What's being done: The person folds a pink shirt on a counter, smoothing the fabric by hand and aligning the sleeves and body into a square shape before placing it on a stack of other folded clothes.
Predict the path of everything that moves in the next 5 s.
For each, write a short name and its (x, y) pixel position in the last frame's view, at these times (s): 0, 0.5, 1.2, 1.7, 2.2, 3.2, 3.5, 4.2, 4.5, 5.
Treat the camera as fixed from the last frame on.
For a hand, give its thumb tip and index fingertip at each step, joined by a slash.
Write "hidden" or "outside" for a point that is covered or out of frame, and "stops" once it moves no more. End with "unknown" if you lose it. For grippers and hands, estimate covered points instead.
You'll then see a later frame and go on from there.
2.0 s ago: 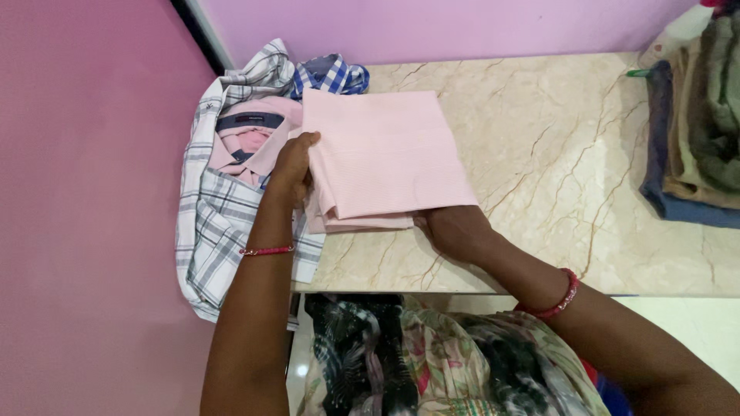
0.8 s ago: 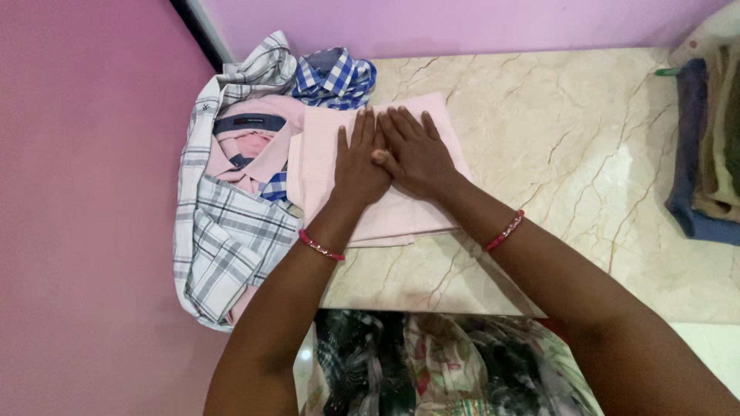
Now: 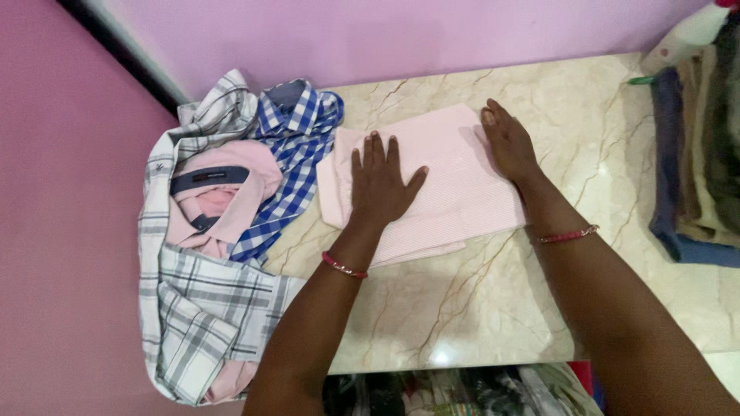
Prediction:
folded pale pink shirt: (421, 185) (425, 174) (425, 131) (421, 148) (436, 156) (431, 167) stops
left hand: (426, 170)/(389, 136) (483, 186)/(446, 143) (426, 193)/(442, 139) (466, 180)/(445, 145) (455, 192)/(456, 157) (440, 191)/(425, 150) (427, 197)/(409, 160) (431, 202)/(407, 159) (433, 201)/(406, 161) (442, 203)/(410, 165)
right hand: (484, 117)/(492, 101) (480, 100)/(480, 79) (512, 111)/(489, 105) (502, 176)/(478, 137) (506, 201)/(484, 176) (453, 191)/(464, 149) (465, 168)/(488, 126) (417, 207)/(424, 167) (395, 173)/(410, 135) (395, 150)/(412, 116)

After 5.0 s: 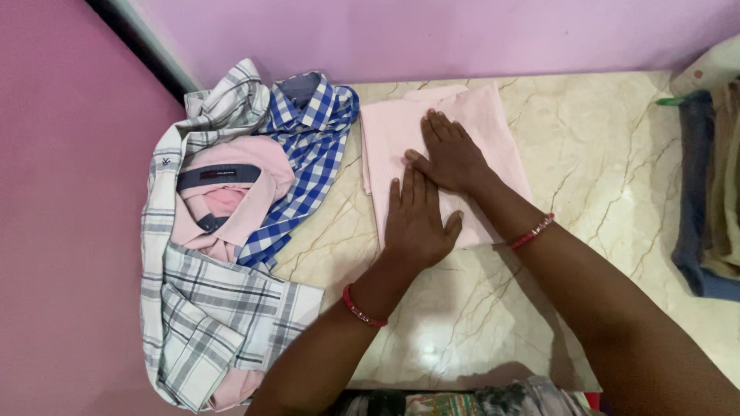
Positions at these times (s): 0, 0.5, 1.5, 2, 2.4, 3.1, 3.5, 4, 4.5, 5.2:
folded pale pink shirt: (444, 166) (444, 166) (444, 166) (444, 166) (444, 166) (444, 166) (444, 166) (463, 183) (462, 186) (460, 176)
left hand: (458, 213)/(425, 171) (443, 208)/(422, 167) (448, 220)/(427, 176) (438, 230)/(409, 186) (433, 192)/(409, 154) (431, 178)/(397, 140) (420, 166)/(391, 132) (424, 126)/(411, 99) (430, 114)/(417, 109) (433, 102)/(426, 78)
right hand: (409, 153)/(428, 116) (408, 135)/(422, 104) (445, 218)/(461, 176) (482, 208)/(508, 168) (483, 178)/(507, 137) (463, 159)/(486, 127) (484, 136)/(516, 107) (461, 125)/(472, 103) (476, 117)/(483, 93) (482, 98)/(490, 101)

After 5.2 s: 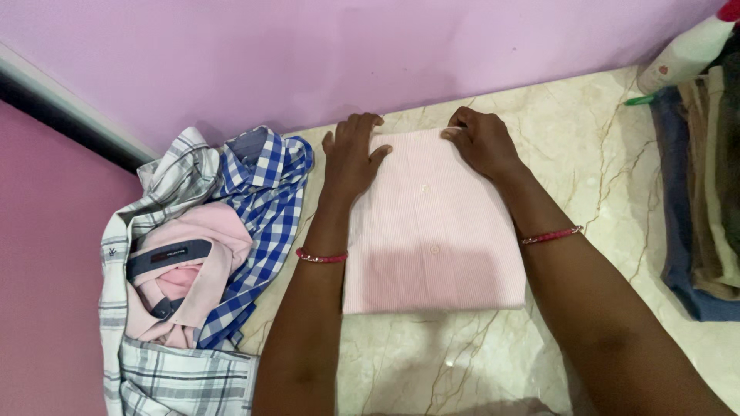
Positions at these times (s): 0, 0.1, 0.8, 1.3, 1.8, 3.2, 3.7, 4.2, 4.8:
left hand: (391, 147)/(379, 125) (396, 154)/(386, 126) (424, 186)/(409, 144) (409, 186)/(386, 154) (416, 176)/(395, 154) (435, 159)/(415, 123) (413, 150)/(383, 131) (422, 155)/(404, 125) (416, 147)/(366, 131)
right hand: (444, 133)/(453, 133) (443, 132)/(456, 127) (401, 178)/(419, 140) (440, 182)/(463, 140) (410, 166)/(425, 114) (415, 145)/(421, 127) (428, 146)/(451, 116) (410, 147)/(421, 122) (426, 139)/(453, 110)

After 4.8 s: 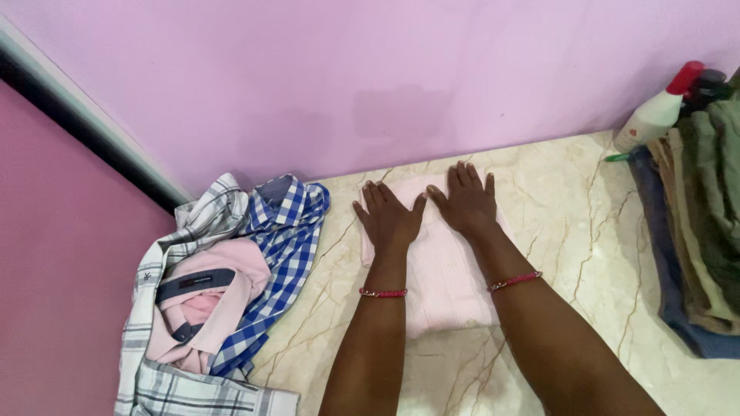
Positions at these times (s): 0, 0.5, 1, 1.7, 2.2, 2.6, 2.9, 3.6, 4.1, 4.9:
left hand: (422, 195)/(378, 181) (422, 205)/(402, 181) (405, 196)/(381, 185) (415, 195)/(385, 181) (423, 201)/(410, 177) (421, 196)/(393, 179) (413, 193)/(388, 174) (412, 200)/(376, 188) (424, 205)/(399, 183) (421, 207)/(402, 182)
right hand: (430, 189)/(454, 166) (419, 198)/(427, 179) (433, 188)/(460, 164) (436, 192)/(453, 169) (417, 195)/(427, 176) (429, 193)/(447, 170) (434, 184)/(450, 158) (438, 188)/(466, 169) (424, 199)/(443, 176) (435, 212)/(446, 184)

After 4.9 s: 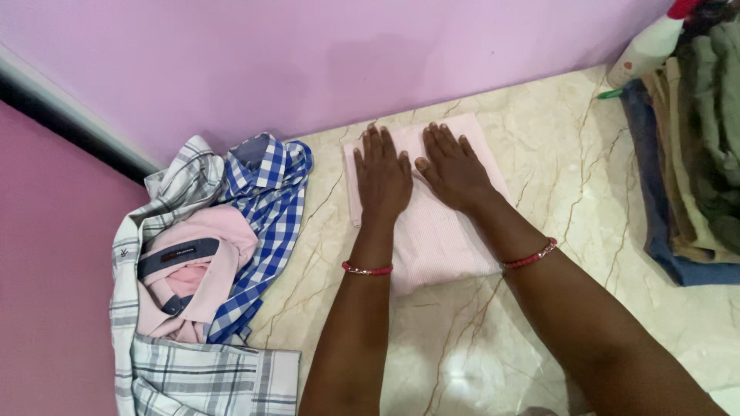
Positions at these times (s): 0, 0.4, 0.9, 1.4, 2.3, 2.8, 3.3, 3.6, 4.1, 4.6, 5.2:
folded pale pink shirt: (425, 203) (425, 203) (425, 203) (425, 203) (425, 203) (425, 203) (425, 203) (425, 203) (442, 201) (449, 186) (479, 156)
left hand: (404, 157)/(383, 132) (413, 165)/(395, 134) (421, 164)/(399, 136) (438, 227)/(418, 190) (441, 224)/(423, 186) (426, 240)/(403, 202) (380, 238)/(355, 209) (347, 247)/(353, 218) (391, 299)/(386, 228) (425, 257)/(429, 225) (359, 212)/(352, 194)
right hand: (419, 161)/(429, 131) (413, 162)/(426, 135) (428, 192)/(440, 157) (426, 191)/(438, 157) (431, 202)/(450, 167) (457, 220)/(478, 178) (507, 206)/(524, 172) (518, 200)/(524, 179) (461, 284)/(460, 210) (473, 241)/(459, 200) (533, 168)/(533, 146)

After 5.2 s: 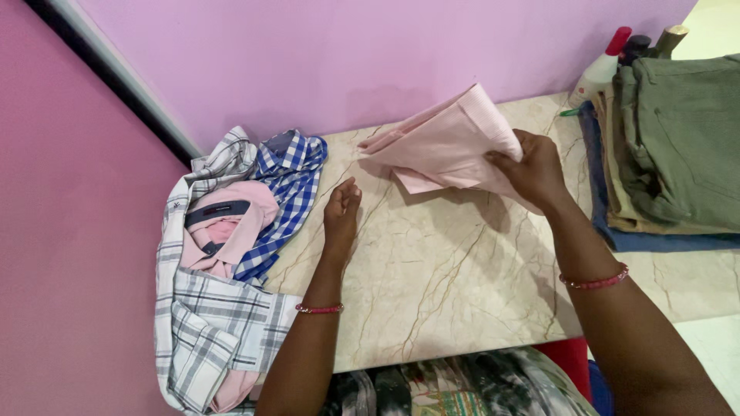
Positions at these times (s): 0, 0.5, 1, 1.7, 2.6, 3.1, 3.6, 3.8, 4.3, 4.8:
folded pale pink shirt: (451, 148) (458, 123) (428, 134) (430, 208) (407, 189) (410, 171) stops
left hand: (358, 192)/(354, 180) (363, 190)/(354, 173) (310, 187)/(365, 181) (359, 174)/(336, 156) (389, 207)/(392, 190) (389, 206)/(388, 182) (397, 211)/(381, 184) (402, 210)/(383, 181) (394, 207)/(372, 180) (401, 209)/(383, 184)
right hand: (488, 157)/(490, 141) (481, 113)/(484, 93) (498, 108)/(498, 104) (472, 255)/(458, 264) (411, 216)/(405, 206) (406, 229)/(393, 207) (407, 217)/(409, 181) (410, 210)/(420, 175) (419, 201)/(434, 168) (415, 217)/(436, 179)

